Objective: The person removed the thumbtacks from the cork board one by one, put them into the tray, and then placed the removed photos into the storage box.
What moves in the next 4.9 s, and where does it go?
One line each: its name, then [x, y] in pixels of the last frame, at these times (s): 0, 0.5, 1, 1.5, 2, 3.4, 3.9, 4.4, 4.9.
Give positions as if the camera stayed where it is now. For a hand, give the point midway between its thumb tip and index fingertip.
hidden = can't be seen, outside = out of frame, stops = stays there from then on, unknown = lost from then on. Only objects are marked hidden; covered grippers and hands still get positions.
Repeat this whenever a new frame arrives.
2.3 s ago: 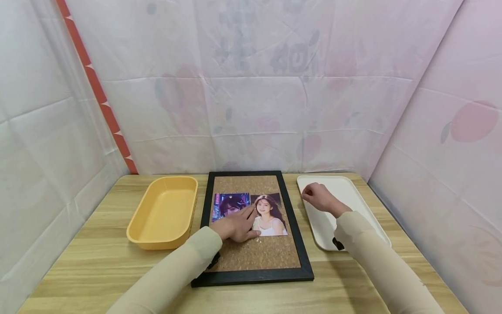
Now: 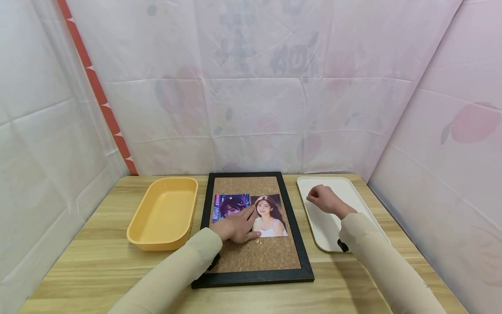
right hand: [314, 200] [313, 201] [315, 200] [317, 201] [318, 201] [323, 202] [325, 202] stops

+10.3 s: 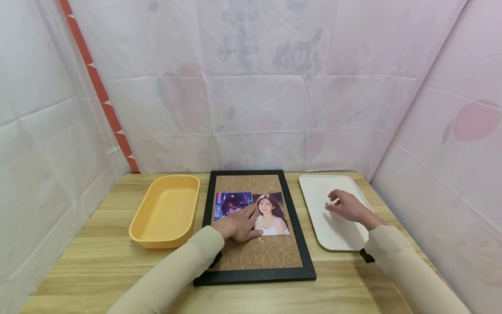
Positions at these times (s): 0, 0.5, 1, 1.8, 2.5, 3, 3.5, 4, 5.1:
right hand: [334, 204] [328, 201] [320, 200] [310, 200] [306, 200] [303, 200] [300, 201] [296, 201] [289, 201]

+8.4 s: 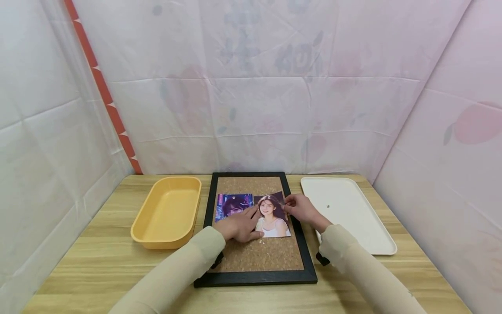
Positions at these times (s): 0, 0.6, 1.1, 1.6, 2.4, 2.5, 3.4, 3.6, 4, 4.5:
left hand: [267, 225] [269, 222] [257, 213] [244, 213] [215, 207] [210, 207] [175, 211] [171, 211] [159, 213] [155, 222]

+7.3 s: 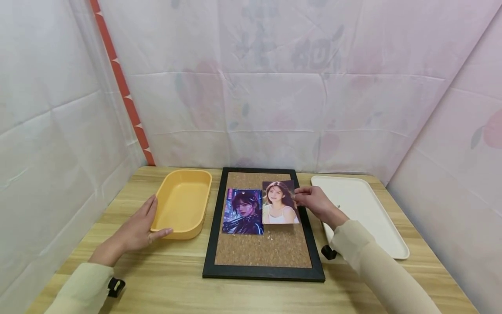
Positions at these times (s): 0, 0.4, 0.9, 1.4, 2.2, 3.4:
photo of a woman in a white top: [279, 202] [276, 200] [273, 198] [270, 197] [265, 195] [256, 194]
right hand: [299, 196] [295, 194] [292, 192] [290, 190] [284, 187] [274, 187]

